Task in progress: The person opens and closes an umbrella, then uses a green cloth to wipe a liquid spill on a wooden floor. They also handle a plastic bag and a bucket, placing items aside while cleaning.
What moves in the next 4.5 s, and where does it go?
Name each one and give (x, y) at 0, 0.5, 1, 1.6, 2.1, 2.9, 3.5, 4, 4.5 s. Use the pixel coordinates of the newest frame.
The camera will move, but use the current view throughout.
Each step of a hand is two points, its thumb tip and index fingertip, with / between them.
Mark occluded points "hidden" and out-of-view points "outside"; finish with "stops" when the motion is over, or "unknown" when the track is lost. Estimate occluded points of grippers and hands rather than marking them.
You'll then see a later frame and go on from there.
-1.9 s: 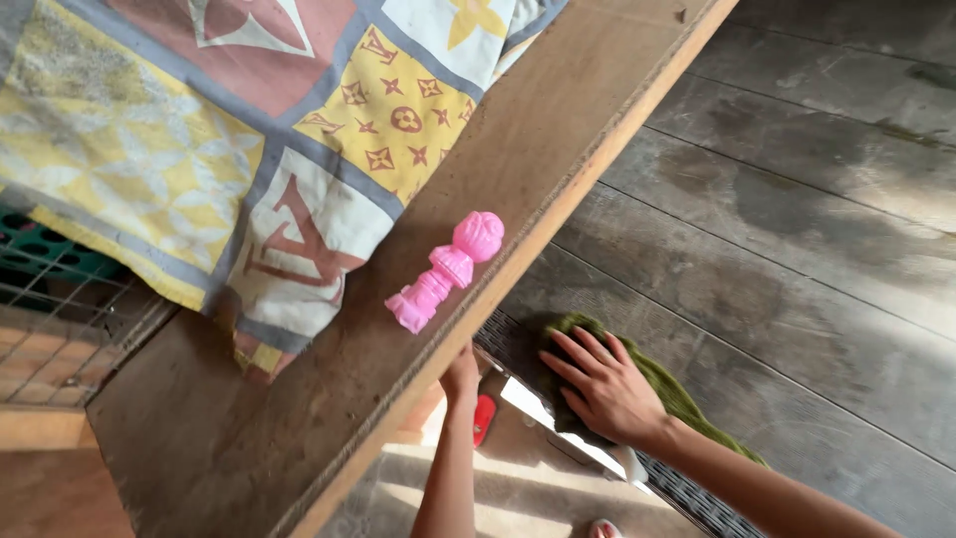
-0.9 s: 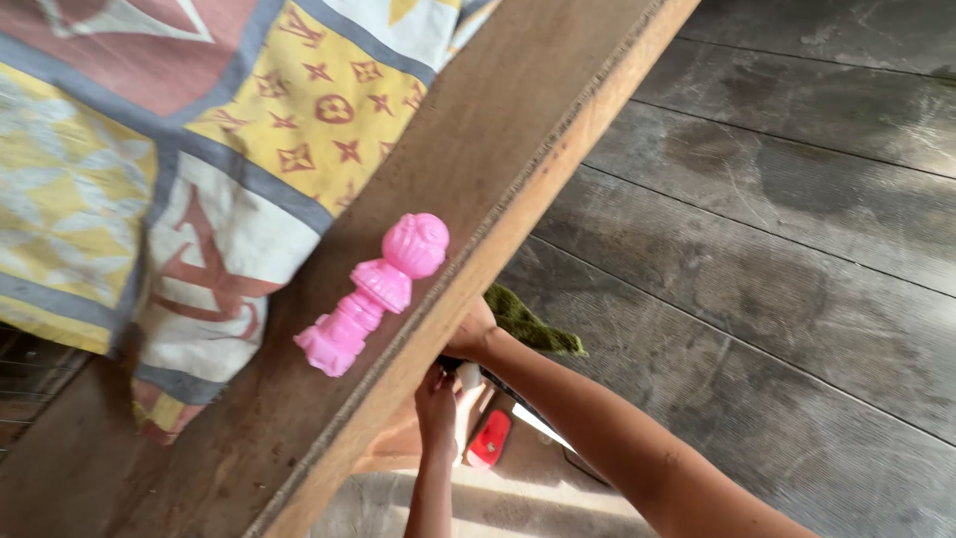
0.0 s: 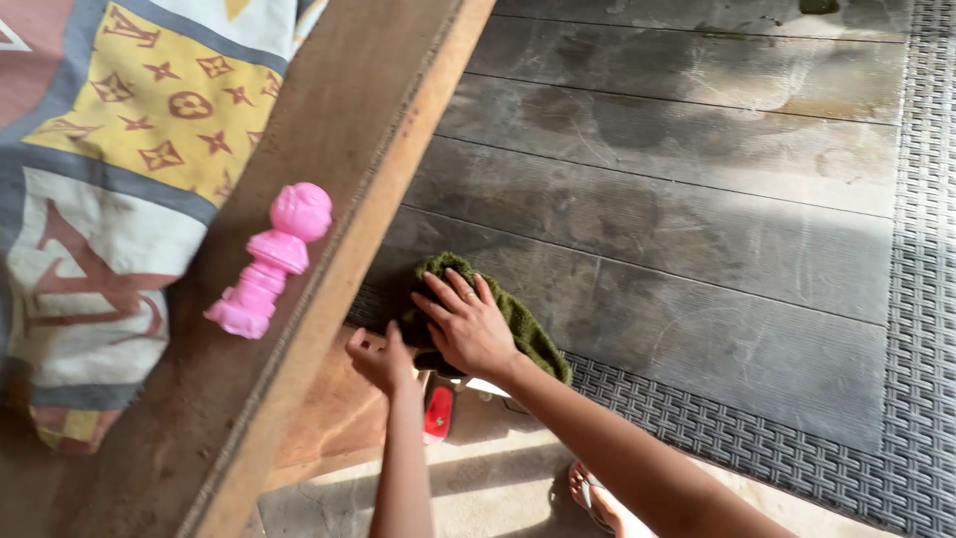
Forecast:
green cloth: (481, 321) (827, 382) (770, 379) (832, 426) (871, 298) (886, 329) (842, 333) (662, 285) (688, 282)
left hand: (392, 321)/(369, 328) (540, 303)/(521, 293) (535, 304)/(526, 285) (703, 331)/(695, 307) (701, 330)/(695, 308) (700, 338)/(707, 296) (765, 307)/(747, 277) (657, 278)/(641, 240) (670, 261)/(661, 249)
right hand: (432, 327)/(419, 292) (753, 352)/(751, 310) (738, 360)/(721, 323) (796, 392)/(810, 353) (864, 303)/(883, 267) (816, 286)/(836, 246) (900, 267)/(889, 236) (887, 250)/(884, 220) (714, 212)/(730, 183)

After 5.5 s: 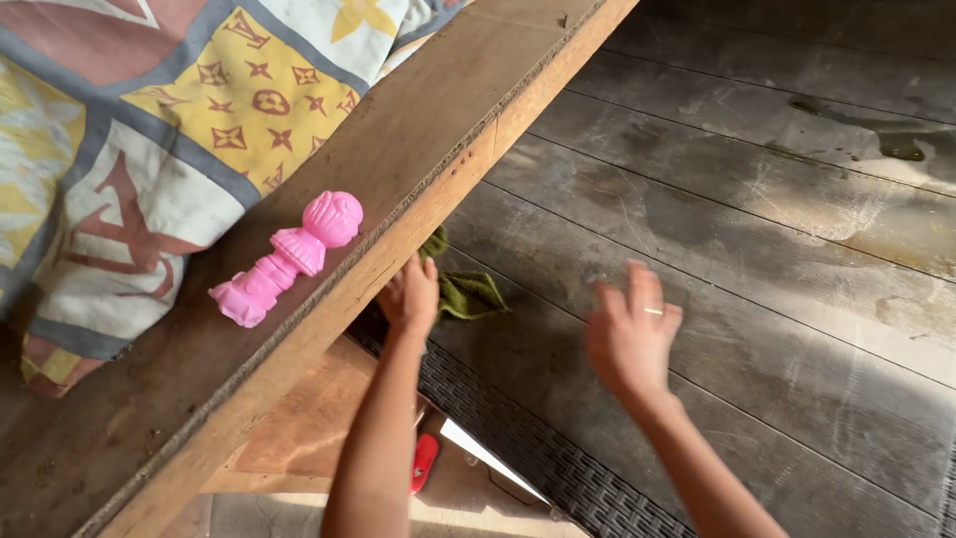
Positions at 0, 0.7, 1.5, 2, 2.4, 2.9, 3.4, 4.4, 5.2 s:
green cloth: (448, 284) (470, 303) (471, 291) (489, 294) (440, 304) (403, 329) (437, 304) (632, 399) (712, 423)
left hand: (434, 260)/(417, 255) (457, 299)/(453, 284) (457, 271)/(459, 265) (468, 291)/(485, 273) (432, 301)/(435, 289) (399, 299)/(396, 285) (437, 281)/(437, 273) (659, 404)/(668, 383) (733, 429)/(776, 418)
right hand: (601, 319)/(607, 287) (535, 317)/(544, 285) (538, 310)/(550, 280) (538, 312)/(549, 284) (544, 309)/(555, 280) (542, 308)/(554, 280) (545, 306)/(553, 278) (741, 332)/(717, 319) (860, 412)/(853, 400)

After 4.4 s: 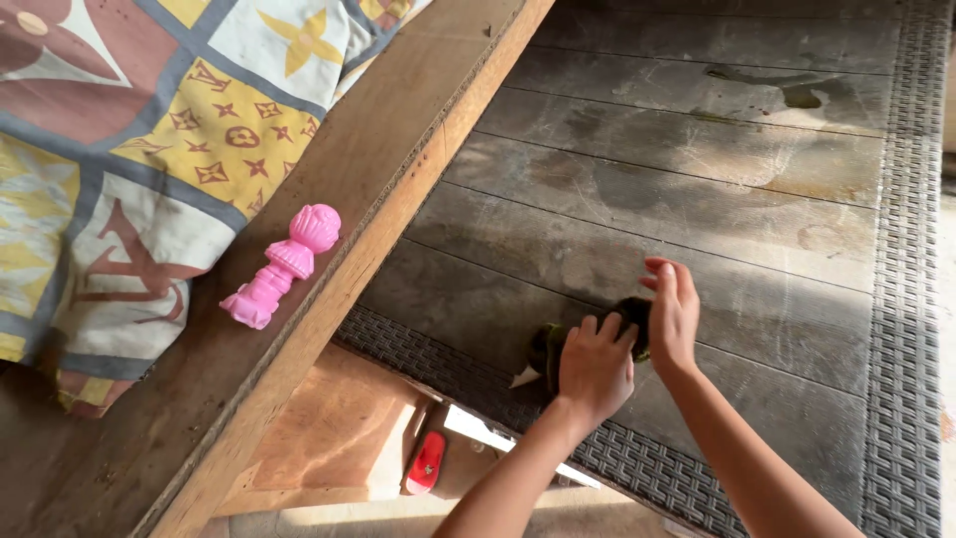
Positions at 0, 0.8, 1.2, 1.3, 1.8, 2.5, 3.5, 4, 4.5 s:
green cloth: (586, 344) (654, 352) (404, 304) (418, 301) (349, 348) (525, 373) (619, 354) (588, 332) (558, 324)
left hand: (607, 343)/(613, 323) (669, 352)/(701, 336) (412, 291)/(411, 283) (418, 297)/(416, 298) (358, 301)/(361, 305) (506, 358)/(501, 332) (541, 419)/(544, 408) (471, 321)/(459, 306) (443, 340)/(434, 320)
right hand: (666, 270)/(649, 265) (766, 321)/(762, 314) (714, 324)/(719, 308) (647, 323)/(651, 301) (511, 307)/(522, 288) (593, 300)/(585, 297) (695, 410)/(673, 397) (625, 349)/(595, 317) (531, 364)/(511, 333)

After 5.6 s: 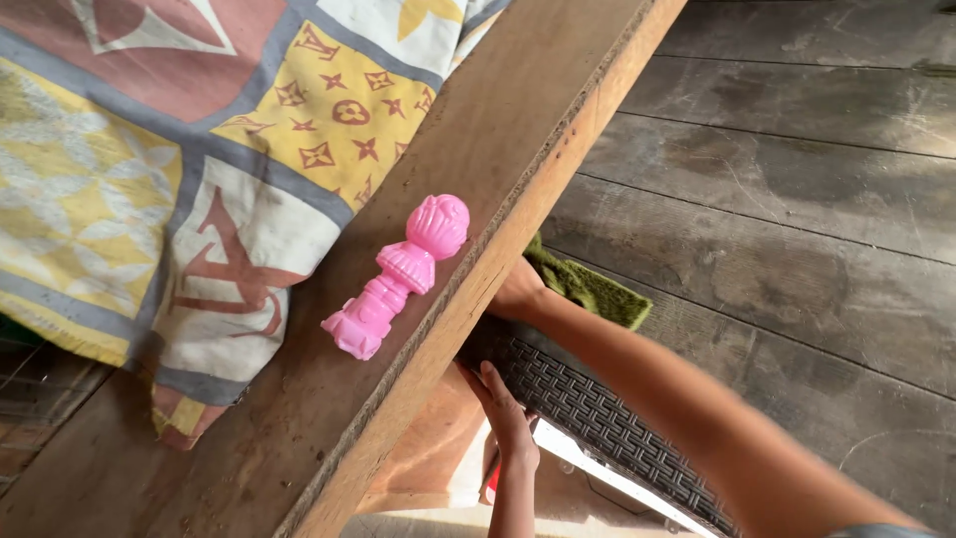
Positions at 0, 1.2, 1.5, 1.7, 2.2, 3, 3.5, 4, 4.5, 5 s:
green cloth: (575, 287) (619, 336) (937, 344) (933, 377) outside outside outside outside (895, 223) outside
left hand: (483, 366)/(459, 366) (469, 359)/(440, 351) (595, 382)/(560, 342) (814, 408)/(781, 359) (896, 397)/(847, 356) outside/(898, 376) outside/(904, 356) outside/(895, 353) outside/(887, 355) (702, 387)/(668, 381)
right hand: (468, 294)/(464, 279) (594, 362)/(580, 335) (867, 325)/(866, 285) (881, 408)/(882, 358) outside outside outside outside (867, 252)/(826, 227) outside

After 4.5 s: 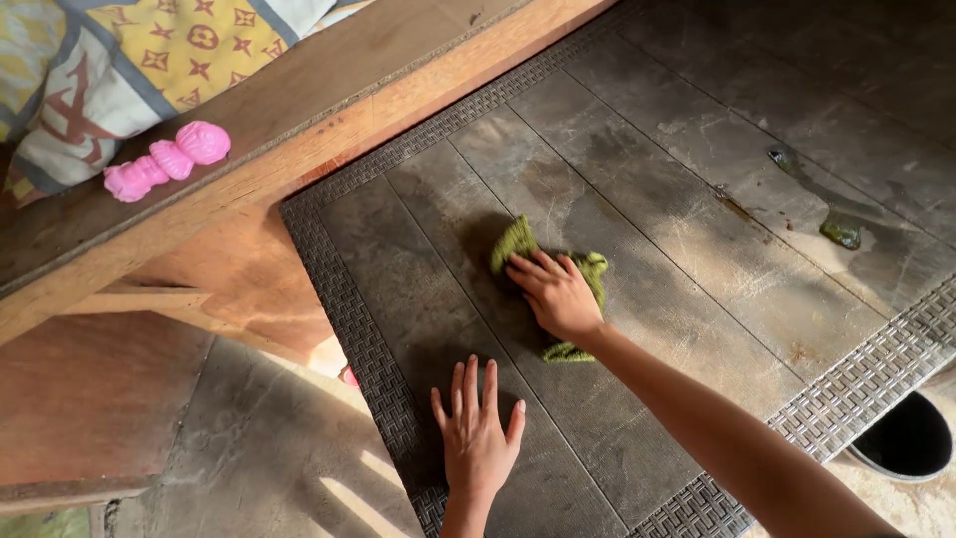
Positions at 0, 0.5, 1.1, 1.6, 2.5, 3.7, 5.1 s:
green cloth: (553, 287) (605, 394) (478, 217) (447, 216) (419, 223) (388, 270) (410, 300)
left hand: (519, 400)/(489, 361) (381, 335)/(369, 325) (341, 266)/(320, 254) (346, 270)/(325, 252) (299, 262)/(271, 257) (364, 236)/(317, 216) (406, 299)/(382, 262)
right hand: (527, 297)/(513, 271) (571, 414)/(539, 375) (432, 194)/(442, 165) (419, 179)/(420, 169) (364, 218)/(357, 202) (461, 242)/(465, 225) (456, 241)/(462, 220)

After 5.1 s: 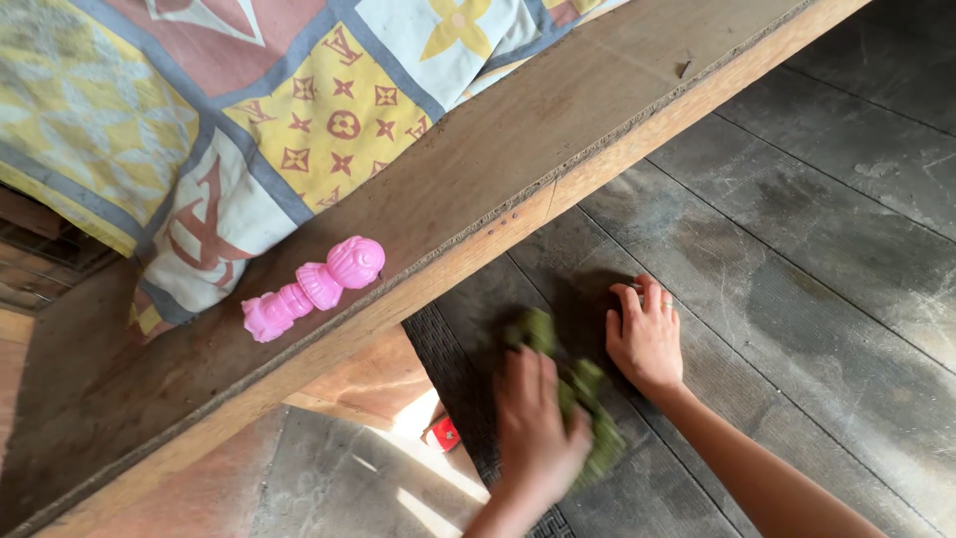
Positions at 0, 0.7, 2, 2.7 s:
green cloth: (568, 396) (595, 300) (610, 230) (653, 231)
left hand: (562, 394)/(525, 346) (631, 332)/(592, 275) (631, 200)/(629, 182) (656, 208)/(655, 192)
right hand: (614, 315)/(618, 288) (637, 288)/(634, 268) (803, 295)/(817, 265) (806, 311)/(813, 268)

